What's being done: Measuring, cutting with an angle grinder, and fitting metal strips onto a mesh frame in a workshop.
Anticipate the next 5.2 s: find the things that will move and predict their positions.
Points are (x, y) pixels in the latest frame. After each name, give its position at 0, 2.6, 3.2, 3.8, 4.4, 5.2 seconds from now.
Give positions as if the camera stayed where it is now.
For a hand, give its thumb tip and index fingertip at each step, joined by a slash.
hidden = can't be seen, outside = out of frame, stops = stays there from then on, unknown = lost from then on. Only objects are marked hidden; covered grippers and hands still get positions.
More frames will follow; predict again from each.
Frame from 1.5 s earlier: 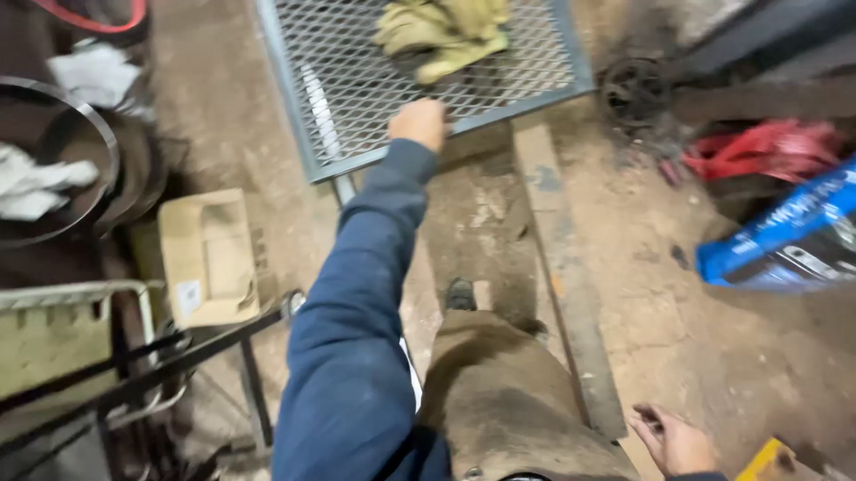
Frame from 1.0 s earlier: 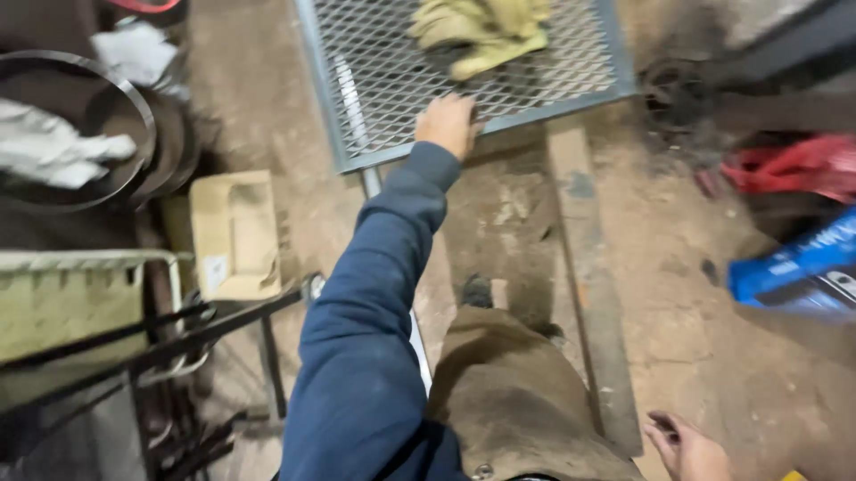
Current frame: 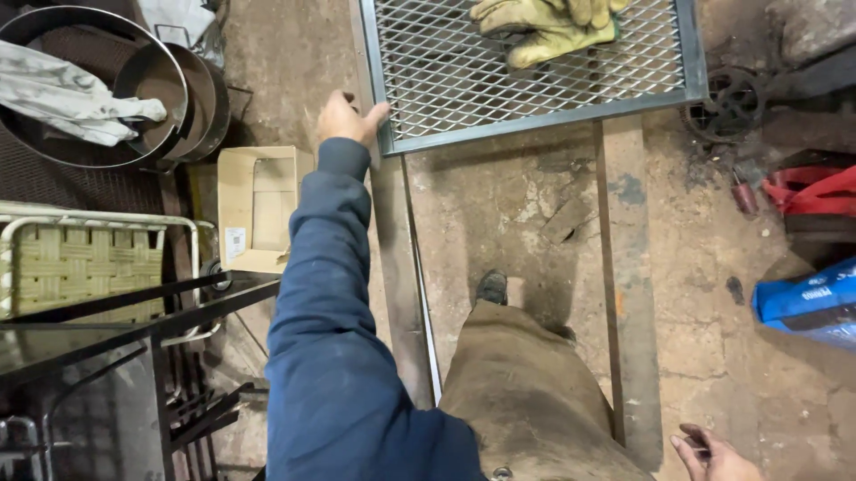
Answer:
left hand: (386, 107)/(348, 96) outside outside outside outside outside
right hand: (674, 442)/(684, 426) outside outside outside outside outside

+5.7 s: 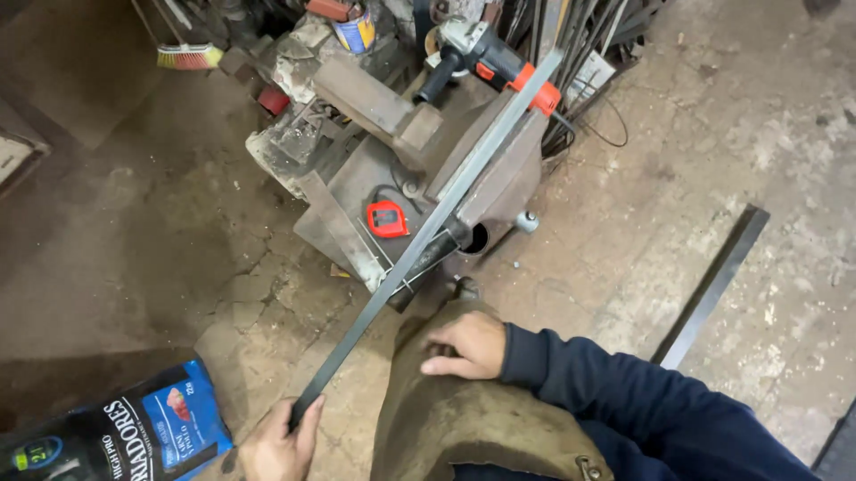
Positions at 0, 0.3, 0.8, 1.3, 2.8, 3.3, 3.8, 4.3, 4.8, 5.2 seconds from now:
long gray metal strip: (425, 234) (466, 236) (509, 166) (531, 107) (543, 85) (543, 94) (531, 101) (534, 87) stops
steel vise handle: (506, 240) (506, 240) (506, 240) (506, 240) (516, 245) (488, 287) (544, 183) (541, 196) (549, 186) (549, 186)
left hand: (320, 400)/(302, 404) (362, 396)/(336, 381) (381, 350)/(368, 352) (432, 252)/(412, 267) (446, 228)/(425, 246) (447, 226)/(427, 243) (441, 222)/(423, 239) (286, 263)/(316, 243) (312, 330)/(362, 251) (384, 257)/(390, 214)
right hand: (428, 371)/(426, 351) (401, 318)/(390, 323) (510, 169)/(496, 186) (552, 70)/(550, 100) (506, 264)/(504, 246) (483, 307)/(460, 293) (543, 185)/(543, 154) (550, 172)/(553, 146) (411, 306)/(420, 221) (536, 333)/(574, 300)

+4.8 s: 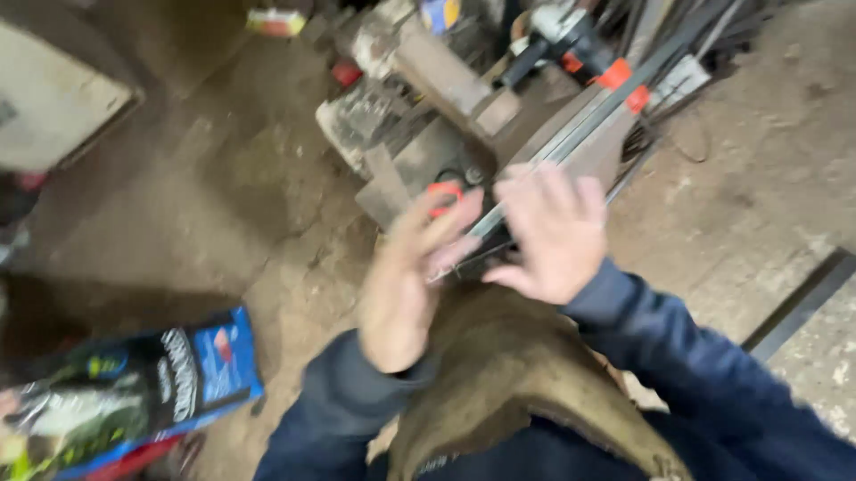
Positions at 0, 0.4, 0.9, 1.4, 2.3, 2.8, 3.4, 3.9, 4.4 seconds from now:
red tape measure: (445, 198) (455, 202) (422, 153) (625, 287) (570, 173) (610, 105) (537, 192) (515, 186) (530, 201)
left hand: (407, 265)/(455, 202) (446, 228)/(460, 186) (450, 167)/(423, 135) (660, 299)/(641, 260) (522, 216)/(511, 182) (631, 95)/(616, 69) (557, 188)/(544, 163) (530, 189)/(527, 167) (545, 209)/(536, 186)
right hand: (483, 272)/(508, 187) (604, 324)/(656, 295) (702, 319)/(751, 292) (742, 271)/(718, 254) outside outside (775, 49)/(772, 58) (534, 305)/(518, 291) (502, 283)/(493, 274)

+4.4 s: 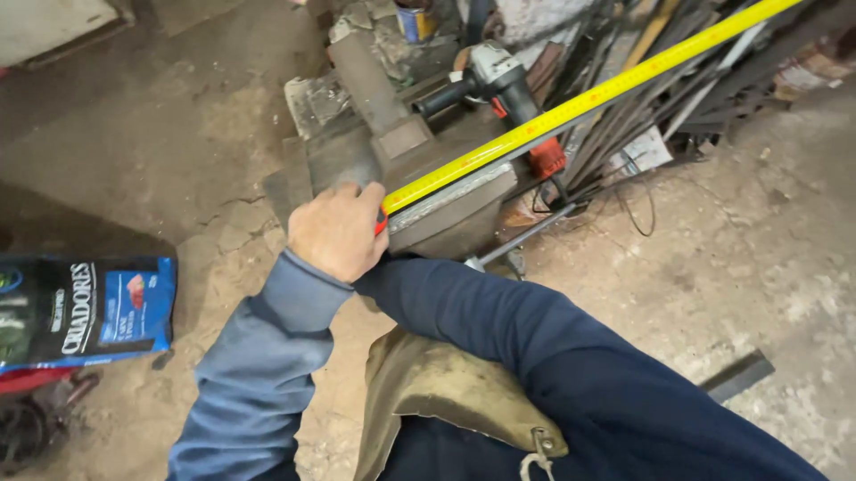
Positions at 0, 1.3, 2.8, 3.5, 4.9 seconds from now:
red tape measure: (376, 219) (404, 194) (426, 182) (411, 192) (413, 177)
thin metal scriber: hidden (383, 243) (386, 248) (466, 305) (526, 258)
left hand: (380, 231)/(372, 204) (409, 203)/(407, 172) (431, 195)/(420, 169) (547, 217)/(469, 201) (560, 136)/(554, 121)
right hand: (365, 295)/(362, 284) (481, 221)/(473, 220) (563, 100)/(524, 137) stops

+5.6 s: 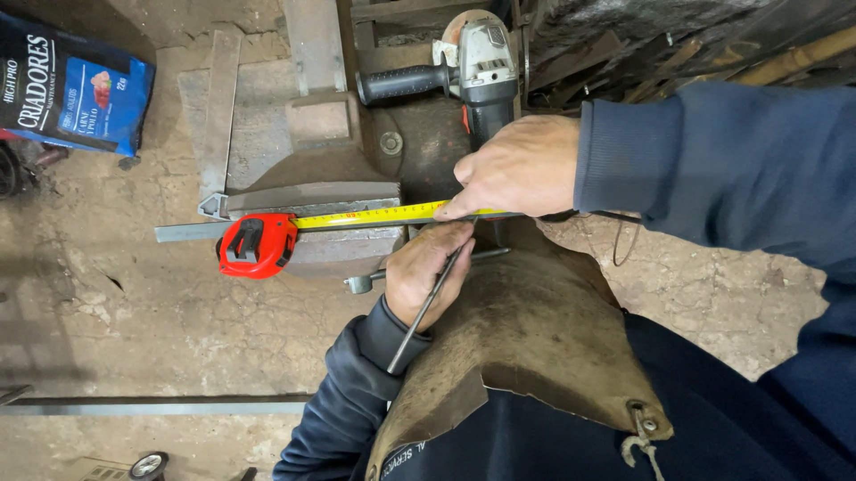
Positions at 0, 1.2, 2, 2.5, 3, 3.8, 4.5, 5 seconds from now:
red tape measure: (257, 244) (257, 244) (255, 242) (268, 240) (383, 220) (224, 352) (260, 172) (252, 176)
metal try square: (217, 154) (217, 154) (217, 154) (217, 154) (217, 154) (217, 154) (217, 154) (236, 159)
thin metal scriber: (428, 301) (426, 304) (447, 287) (255, 283) (298, 303) (214, 365) (230, 187) (195, 224)
left hand: (470, 243)/(465, 231) (469, 243)/(467, 232) (477, 255)/(479, 242) (284, 264)/(237, 232) (314, 286)/(260, 258) (233, 361)/(213, 339) (259, 195)/(222, 175) (210, 209)/(188, 221)
right hand: (485, 212)/(441, 219) (489, 204)/(438, 217) (487, 207)/(437, 216) (500, 200)/(429, 216) (550, 210)/(536, 195) (245, 348)/(250, 340) (190, 399)/(155, 388) (186, 380)/(169, 368)

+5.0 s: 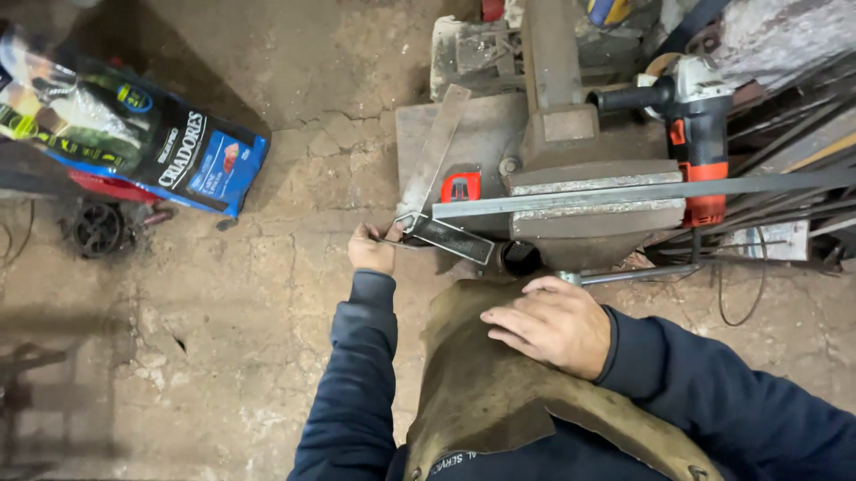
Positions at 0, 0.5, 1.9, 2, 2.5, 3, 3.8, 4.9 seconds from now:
metal try square: (421, 187) (370, 287) (785, 141) (786, 145) (781, 137) (777, 137) (779, 136) (322, 332)
thin metal scriber: (385, 240) (348, 331) (750, 212) (749, 220) (696, 268) (773, 231) (815, 203) (391, 393)
left hand: (401, 226)/(380, 237) (357, 338)/(339, 341) (805, 217)/(812, 222) (798, 219)/(804, 228) (695, 234)/(715, 242) (727, 252)/(786, 226) (805, 193)/(822, 226) (374, 366)/(380, 366)
right hand: (494, 336)/(489, 317) (456, 373)/(437, 317) outside/(828, 144) outside/(819, 152) (843, 235)/(800, 163) (840, 236)/(797, 161) (843, 232)/(793, 159) (732, 313)/(720, 275)

